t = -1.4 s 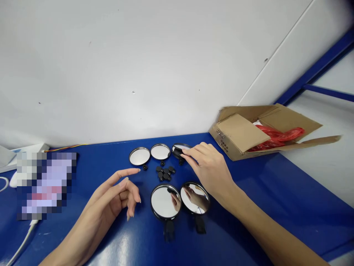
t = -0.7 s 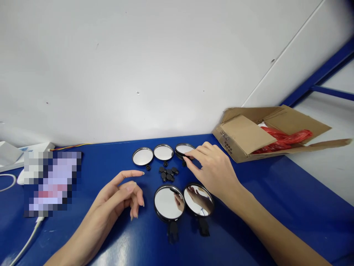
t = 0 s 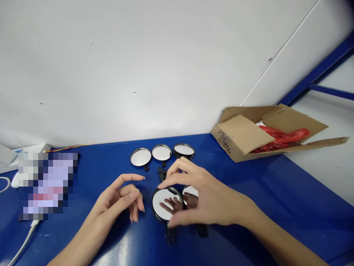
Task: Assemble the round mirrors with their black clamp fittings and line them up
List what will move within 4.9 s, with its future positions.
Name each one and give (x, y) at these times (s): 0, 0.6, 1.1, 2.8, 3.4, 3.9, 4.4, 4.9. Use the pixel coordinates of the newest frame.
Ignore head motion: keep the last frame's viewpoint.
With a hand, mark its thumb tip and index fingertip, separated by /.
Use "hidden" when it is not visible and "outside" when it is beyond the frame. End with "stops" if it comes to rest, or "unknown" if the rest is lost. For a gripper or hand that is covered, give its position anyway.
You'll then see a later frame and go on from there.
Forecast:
round black-rimmed mirror: (168, 204) (167, 205) (153, 221) (138, 224) (127, 205) (129, 207) stops
black clamp fitting: (171, 234) (171, 235) (163, 255) hidden (178, 168) (174, 174) hidden hidden
left hand: (140, 186)/(145, 179) (141, 187)/(146, 182) (152, 207)/(155, 183) unknown
right hand: (169, 226)/(160, 190) (172, 264)/(150, 194) (160, 261)/(137, 207) (151, 253)/(176, 253) (179, 163)/(175, 166) (174, 175)/(178, 178) (174, 175)/(179, 176) (179, 176)/(177, 175)

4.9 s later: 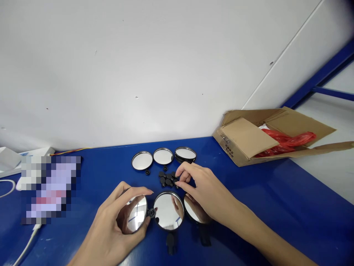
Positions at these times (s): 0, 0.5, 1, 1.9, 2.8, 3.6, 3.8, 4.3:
round black-rimmed mirror: (132, 214) (134, 213) (134, 214) (166, 156) (165, 158) (164, 158) (163, 157) (162, 155)
left hand: (146, 211)/(151, 192) (145, 213)/(146, 190) (144, 216)/(141, 188) (139, 197)/(133, 175) (149, 222)/(164, 223) (150, 222)/(164, 219) (150, 223)/(163, 218) (149, 222)/(162, 216)
right hand: (180, 180)/(178, 180) (165, 198)/(166, 193) (154, 224)/(161, 219) (172, 166)/(173, 169) (172, 169)/(171, 169) (171, 165)/(172, 166) (170, 162)/(173, 166) (171, 155)/(172, 162)

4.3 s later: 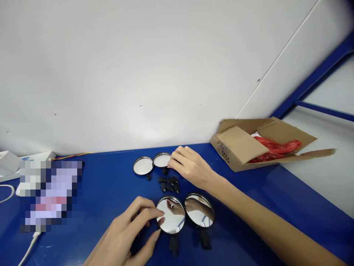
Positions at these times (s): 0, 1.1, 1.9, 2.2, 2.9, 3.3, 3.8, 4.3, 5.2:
round black-rimmed mirror: (170, 215) (172, 215) (171, 215) (172, 216) (156, 220) (147, 220) (144, 236) (140, 230) (132, 219)
black clamp fitting: (174, 245) (175, 246) (173, 245) (174, 247) (168, 253) (167, 205) (165, 237) (186, 206) (177, 180)
left hand: (153, 226)/(165, 219) (154, 221)/(160, 214) (142, 205)/(147, 176) (141, 205)/(147, 177) (159, 217)/(154, 187) (155, 211)/(147, 187) (153, 238)/(158, 208) unknown
right hand: (172, 160)/(173, 167) outside/(158, 203) outside/(157, 206) outside/(155, 206) (166, 242)/(143, 233) (164, 210)/(168, 203) (149, 258)/(167, 234) (178, 206)/(180, 222) (177, 181)/(179, 180)

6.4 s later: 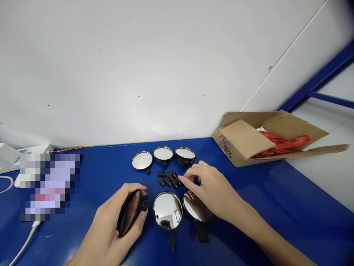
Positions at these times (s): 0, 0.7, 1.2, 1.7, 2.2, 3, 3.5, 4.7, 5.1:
round black-rimmed mirror: (130, 213) (132, 210) (135, 169) (143, 158) stops
round black-rimmed mirror: (168, 211) (168, 211) (168, 211) (168, 211) (168, 211) (167, 215) (153, 214) (148, 239) (139, 200)
black clamp fitting: (173, 239) (173, 239) (173, 239) (173, 239) (173, 239) (173, 246) (163, 245) (184, 262) (173, 177)
left hand: (144, 202)/(145, 193) (139, 211)/(141, 185) (132, 191)/(119, 164) (136, 190)/(127, 171) (141, 195)/(136, 181) (145, 201)/(142, 187) (158, 209)/(156, 194) (151, 230)/(146, 229) (150, 193)/(146, 200)
right hand: (181, 175)/(190, 189) (149, 222)/(155, 217) (146, 181)/(151, 182) (145, 169)/(152, 171) (169, 191)/(172, 186) outside/(166, 205) (163, 249)/(151, 193) outside (178, 177)/(171, 176)

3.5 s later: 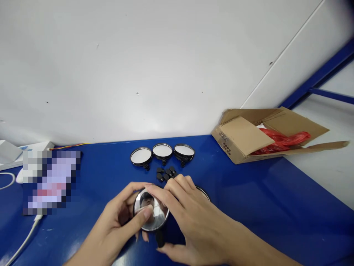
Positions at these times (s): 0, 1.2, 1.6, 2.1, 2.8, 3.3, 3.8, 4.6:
round black-rimmed mirror: (151, 209) (146, 232) (138, 195) (140, 196) (140, 196) (162, 171) (183, 150) (183, 148)
black clamp fitting: (160, 239) (179, 253) (171, 173) (169, 176) (171, 173) hidden hidden hidden
left hand: (156, 204)/(154, 190) (149, 224)/(145, 224) (148, 189)/(145, 196) (149, 190)/(145, 198) (147, 189)/(148, 192) (141, 187)/(148, 184) (145, 189)/(152, 185) (145, 190)/(154, 187)
right hand: (161, 242)/(150, 189) (173, 258)/outside (176, 174)/(169, 173) (171, 175)/(168, 176) (160, 215)/(152, 206) (183, 177)/(176, 174) (194, 152)/(187, 148) (192, 155)/(190, 159)

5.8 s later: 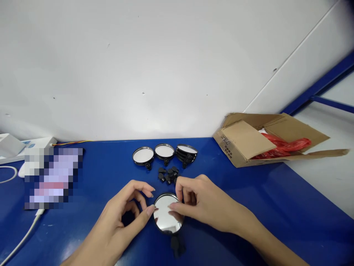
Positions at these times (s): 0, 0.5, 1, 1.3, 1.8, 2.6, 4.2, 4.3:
round black-rimmed mirror: (169, 214) (163, 215) (159, 210) (156, 197) (153, 190) (164, 173) (148, 229) (140, 228)
round black-rimmed mirror: hidden hidden hidden (158, 220) (158, 220) (157, 206) (160, 199) (160, 199)
black clamp fitting: (177, 245) (168, 251) (159, 249) (164, 231) (170, 208) (182, 192) hidden (171, 233)
left hand: (156, 202)/(152, 194) (152, 201)/(145, 189) (151, 198)/(147, 178) (144, 190)/(135, 168) (144, 190)/(137, 171) (152, 218)/(157, 217) unknown
right hand: (169, 209)/(182, 204) (161, 256)/(176, 212) (151, 244)/(169, 204) (151, 241)/(177, 213) (164, 204)/(176, 215) (175, 189)/(180, 199) outside (163, 243)/(161, 244)

